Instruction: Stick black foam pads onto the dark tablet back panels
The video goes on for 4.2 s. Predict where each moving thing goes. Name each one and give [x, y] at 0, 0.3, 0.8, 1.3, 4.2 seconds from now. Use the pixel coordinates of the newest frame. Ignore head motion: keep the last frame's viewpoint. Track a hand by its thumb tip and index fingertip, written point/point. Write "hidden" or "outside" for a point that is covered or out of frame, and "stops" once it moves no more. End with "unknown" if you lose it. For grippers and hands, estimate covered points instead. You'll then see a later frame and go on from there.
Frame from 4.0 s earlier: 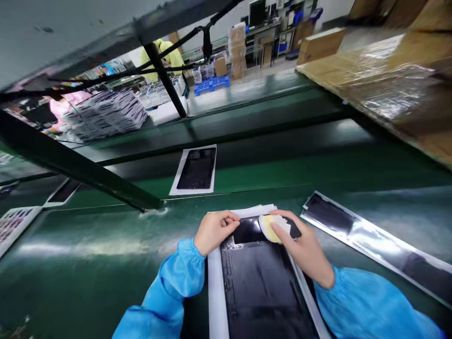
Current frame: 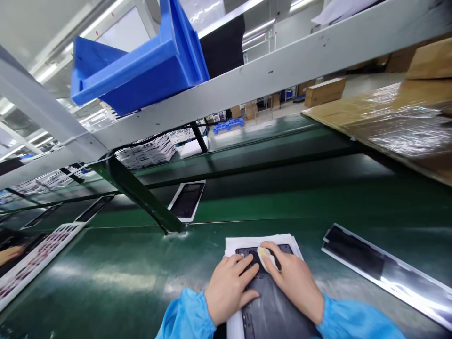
yellow and white pressing tool: [267, 257] [280, 257] [329, 264] [325, 269] [344, 268]
dark tablet back panel on white sheet: [272, 306] [272, 306] [272, 306] [272, 306] [288, 223]
black foam pad: [256, 262] [256, 262] [256, 262] [256, 262] [296, 192]
left hand: [260, 298]/[259, 266] [259, 296]/[259, 266] [285, 293]/[286, 270] [289, 281]/[289, 266] [257, 205]/[263, 207]
right hand: [266, 251]/[261, 248] [281, 250]/[276, 247] [327, 257]/[324, 251] [323, 262]/[318, 255] [350, 261]/[344, 258]

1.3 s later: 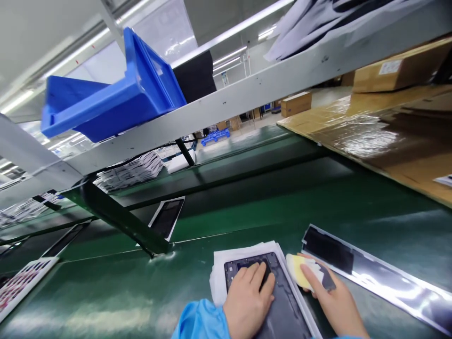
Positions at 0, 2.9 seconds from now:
yellow and white pressing tool: [305, 271] [321, 267]
dark tablet back panel on white sheet: [272, 309] [265, 229]
black foam pad: [254, 264] [272, 198]
left hand: [274, 289]/[273, 273] [240, 215]/[246, 216]
right hand: [301, 264]/[299, 258] [323, 260]/[320, 257]

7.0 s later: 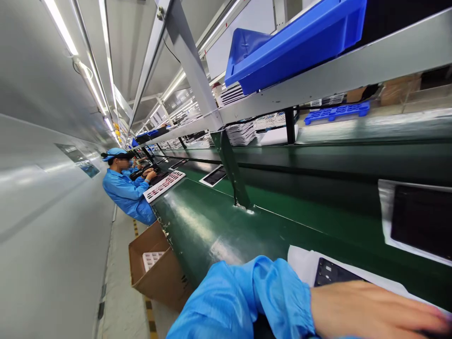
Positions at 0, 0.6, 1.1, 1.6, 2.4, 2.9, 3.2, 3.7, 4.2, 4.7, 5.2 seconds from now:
yellow and white pressing tool: hidden hidden outside outside outside [440, 338] [438, 337] [435, 338] stops
black foam pad: hidden hidden [370, 290] [379, 301] [374, 301] [375, 301] [374, 301] [372, 301] [369, 300] [369, 301] [382, 308]

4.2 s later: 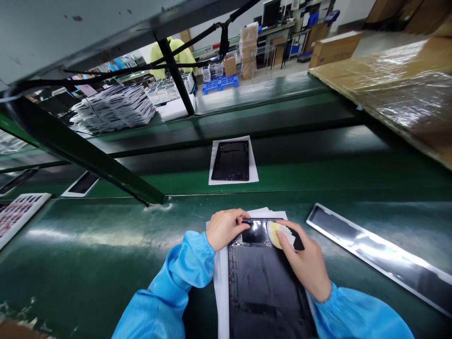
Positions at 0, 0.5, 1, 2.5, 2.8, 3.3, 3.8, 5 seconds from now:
yellow and white pressing tool: [280, 234] [280, 235] [280, 235] [299, 238] [304, 243] [294, 258] [365, 250] [339, 275]
dark tablet back panel on white sheet: [266, 282] [266, 282] [266, 282] [266, 282] [266, 274] [266, 268] [318, 257] [301, 156]
black foam pad: [256, 232] [255, 232] [261, 233] [261, 233] [261, 233] [264, 226] [338, 203] hidden
long glossy strip of black pads: [380, 251] [380, 251] [380, 251] [380, 251] [380, 251] [380, 251] [380, 251] [398, 265]
left hand: [246, 225]/[248, 219] [246, 225]/[249, 218] [248, 237]/[249, 230] [249, 238]/[249, 235] [262, 218]/[258, 216] [256, 211]/[253, 213] [279, 239]/[276, 216] [340, 215]/[343, 198]
right hand: [280, 232]/[277, 226] [279, 231]/[277, 225] [279, 231]/[276, 224] [300, 234]/[297, 223] [304, 233]/[299, 230] [296, 250]/[287, 232] [379, 246]/[351, 229] [342, 273]/[330, 261]

